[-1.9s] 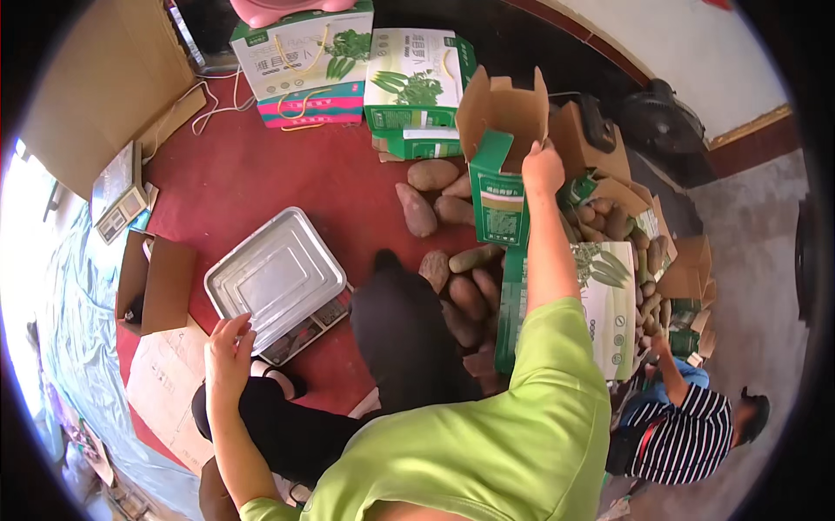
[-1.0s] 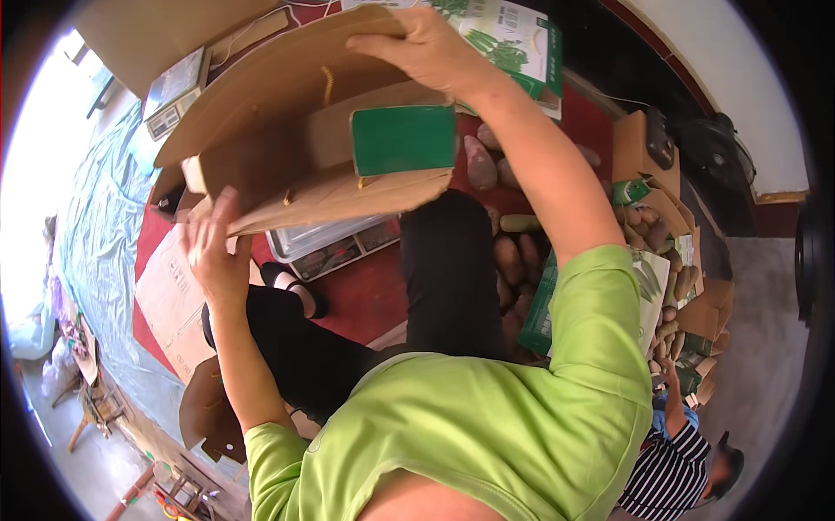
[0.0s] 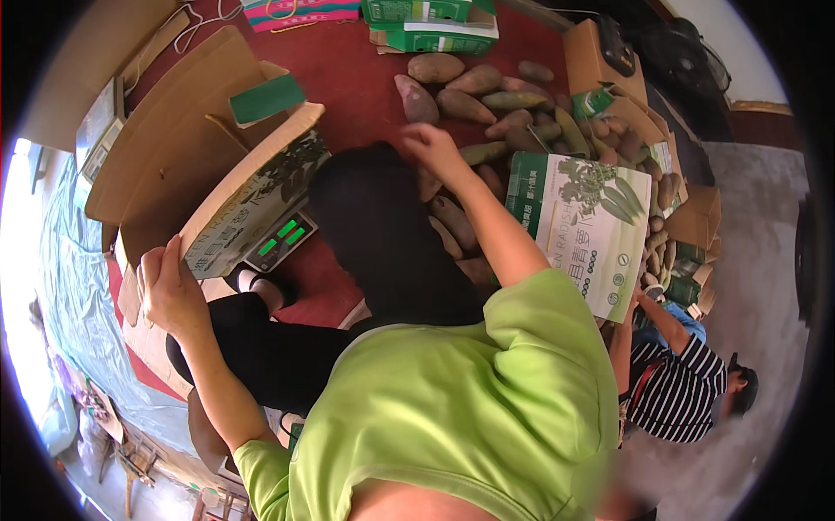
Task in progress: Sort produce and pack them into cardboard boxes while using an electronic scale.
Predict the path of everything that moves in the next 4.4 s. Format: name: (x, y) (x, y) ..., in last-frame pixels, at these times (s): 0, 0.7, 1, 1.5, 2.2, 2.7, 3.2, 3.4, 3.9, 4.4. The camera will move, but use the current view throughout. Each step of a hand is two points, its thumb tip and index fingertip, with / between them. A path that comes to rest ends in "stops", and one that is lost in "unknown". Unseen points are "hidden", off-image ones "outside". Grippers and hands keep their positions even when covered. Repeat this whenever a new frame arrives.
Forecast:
long green radish: hidden (543, 233) (543, 233) (544, 222) (545, 225) (442, 98) (143, 209) (199, 202) hidden hidden
left hand: (177, 259)/(176, 238) (171, 258)/(167, 238) (165, 270)/(157, 253) (166, 278)/(164, 253) (171, 274)/(168, 249) (176, 283)/(171, 253) (169, 284)/(168, 252) (169, 275)/(170, 252) stops
right hand: (405, 142)/(403, 134) (466, 251)/(470, 238) (502, 245)/(507, 233) (529, 246)/(544, 231) (534, 250)/(552, 252) (466, 146)/(478, 117) (196, 203)/(190, 163) (205, 179)/(204, 158) (342, 122)/(337, 107) (494, 249)/(507, 232)

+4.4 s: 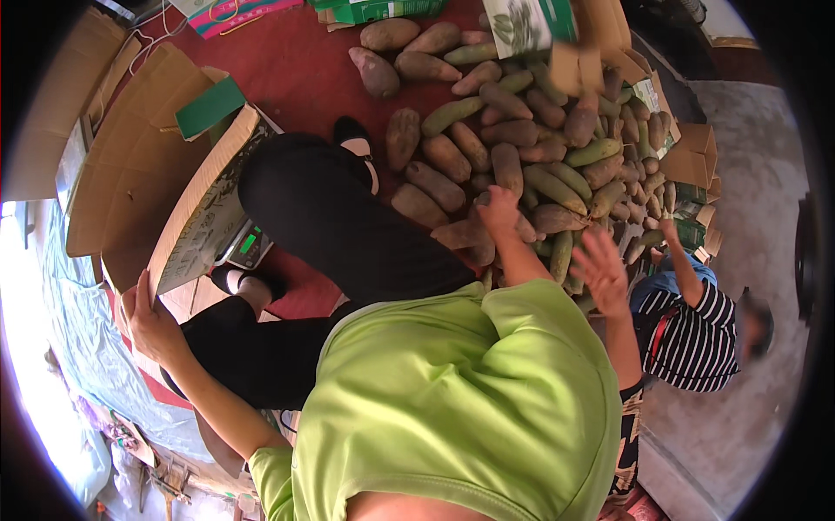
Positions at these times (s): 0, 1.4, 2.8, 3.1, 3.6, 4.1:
green radish: (453, 115) (453, 115) (437, 121) (480, 93) (489, 94) (469, 119)
right hand: (480, 208)/(491, 188) (504, 230)/(515, 204) (435, 122)/(439, 114) (487, 105)/(484, 90) (500, 96)/(495, 84) (472, 118)/(468, 106)

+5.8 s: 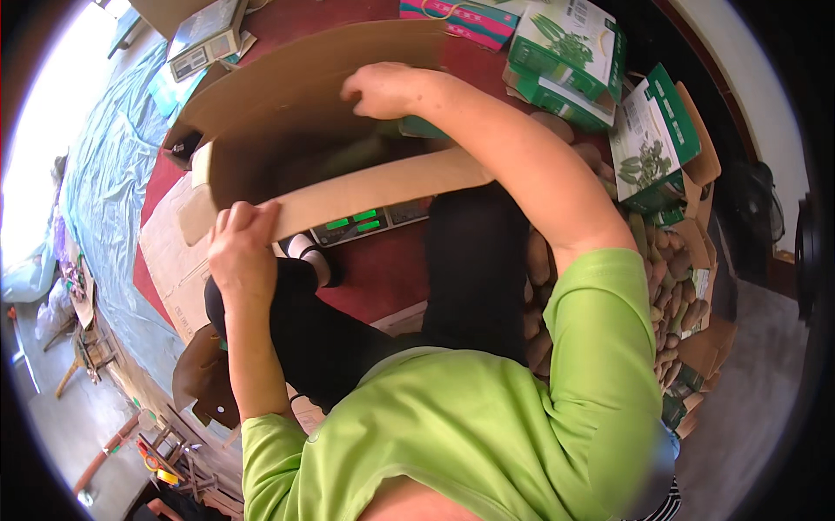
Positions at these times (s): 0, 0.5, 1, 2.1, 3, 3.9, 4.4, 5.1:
open cardboard produce box with green flap: (326, 137) (312, 146) (307, 150) (339, 128) (336, 122) (333, 121) (332, 132) (330, 132)
green radish: (355, 151) (372, 146) (378, 149) hidden hidden hidden hidden hidden
green radish: hidden hidden hidden hidden hidden hidden (609, 241) (370, 134)
left hand: (263, 228)/(274, 203) (268, 239)/(279, 211) (274, 240)/(279, 212) (247, 225)/(263, 194) (248, 212)/(254, 187) (250, 219)/(261, 192) (259, 223)/(269, 194) (258, 224)/(271, 199)
right hand: (363, 108)/(348, 99) (413, 131)/(410, 121) (420, 140)/(420, 130) (526, 210)/(533, 198) (554, 316)/(566, 312) (556, 357)/(571, 352) (622, 251)/(633, 242) (473, 25)/(483, 10)

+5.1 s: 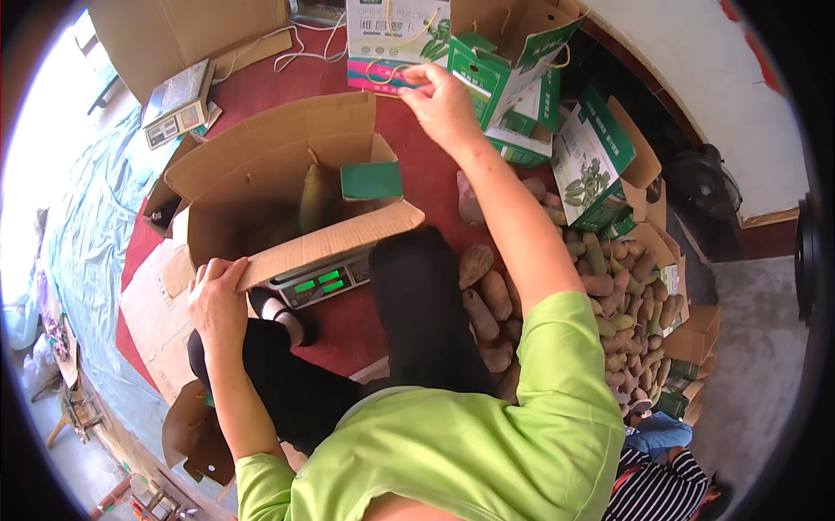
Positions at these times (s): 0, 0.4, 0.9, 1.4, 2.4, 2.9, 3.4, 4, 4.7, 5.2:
green and white radish gift box: (511, 59) (511, 59) (514, 40) (534, 63) (532, 60) (534, 78) (530, 64) stops
left hand: (234, 284)/(244, 262) (237, 287)/(244, 264) (234, 290)/(242, 264) (231, 291)/(240, 265) (226, 282)/(232, 261) (225, 279)/(230, 261) (218, 281)/(228, 252) (215, 277)/(223, 254) (219, 270)/(226, 251) (219, 272)/(227, 249)
right hand: (399, 93)/(408, 78) (489, 70)/(504, 54) (490, 67)/(504, 36) (526, 95)/(566, 78) (531, 104)/(538, 94) (548, 142)/(549, 132) (510, 109)/(535, 107) (497, 133)/(506, 124) (621, 218)/(646, 205) (635, 192)/(637, 188)

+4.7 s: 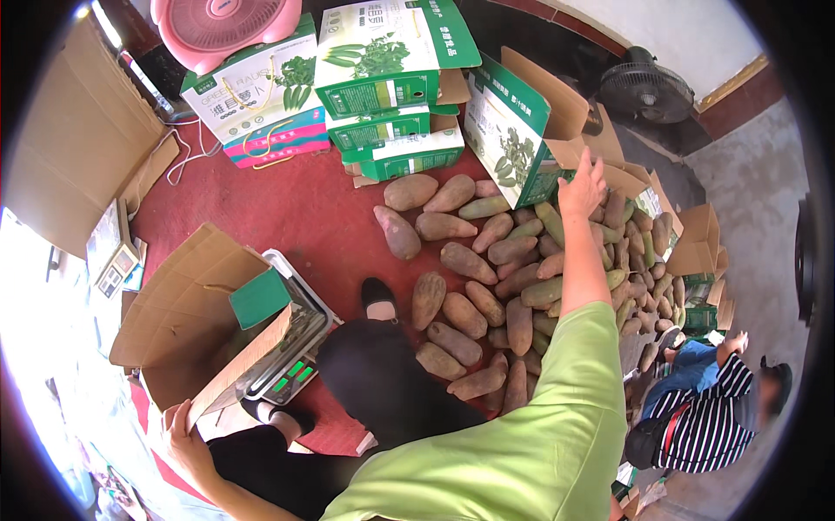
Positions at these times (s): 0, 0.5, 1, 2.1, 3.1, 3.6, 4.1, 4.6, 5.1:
open cardboard produce box with green flap: (211, 326) (214, 324) (212, 325) (212, 331) (215, 323) (218, 324) (215, 324) (210, 337) (215, 348)
green and white radish gift box: (522, 130) (526, 128) (531, 173) (517, 134) (497, 235) stops
thick green radish: hidden hidden hidden hidden (578, 324) (578, 324) (585, 328) (550, 311) (349, 269)
right hand: (566, 181)/(589, 154) (570, 146)/(571, 140) (589, 215)/(589, 214) (513, 177)/(520, 177) (463, 319)/(461, 311) (502, 352)/(502, 346) (569, 326)/(568, 316) (541, 321)/(552, 295) (381, 241)/(380, 188)

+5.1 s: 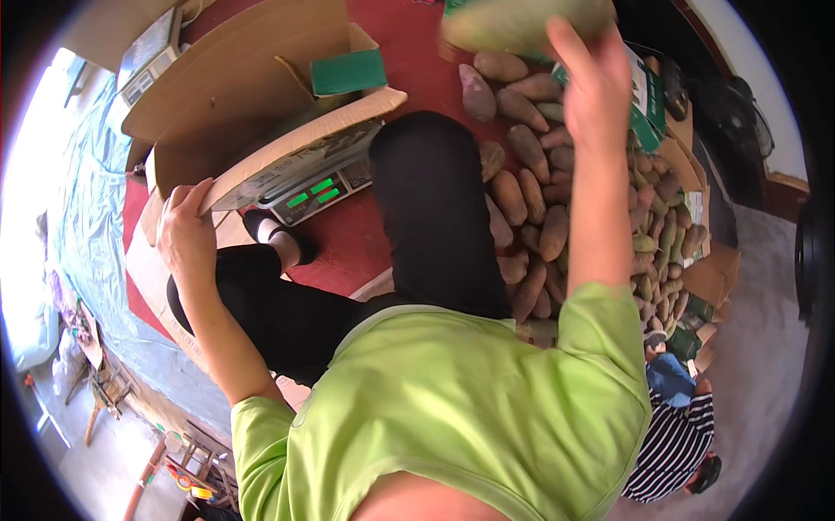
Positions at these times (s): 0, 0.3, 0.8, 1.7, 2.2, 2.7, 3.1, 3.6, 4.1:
open cardboard produce box with green flap: (258, 115) (241, 123) (264, 95) (263, 99) (257, 103) (257, 110) (248, 110) (263, 104) (250, 101)
thick green radish: (522, 23) (208, 26) hidden hidden hidden hidden hidden hidden hidden
yellowish green radish: (613, 239) (613, 239) (613, 239) (611, 243) (583, 225) (518, 47) (247, 64) (274, 120) (274, 120)
left hand: (201, 205)/(207, 179) (197, 205)/(203, 182) (196, 203)/(202, 180) (193, 202)/(199, 179) (194, 208)/(202, 180) (204, 206)/(211, 180) (199, 202)/(203, 183) (198, 196)/(205, 174) (185, 195)/(190, 177)
right hand: (557, 21)/outside (211, 70)/(229, 14) (473, 87)/(476, 74) (603, 226)/(589, 230) (561, 214)/(555, 215) (508, 116)/(499, 112) (349, 53)/(349, 37) (479, 190)/(480, 183) (553, 252)/(563, 241)

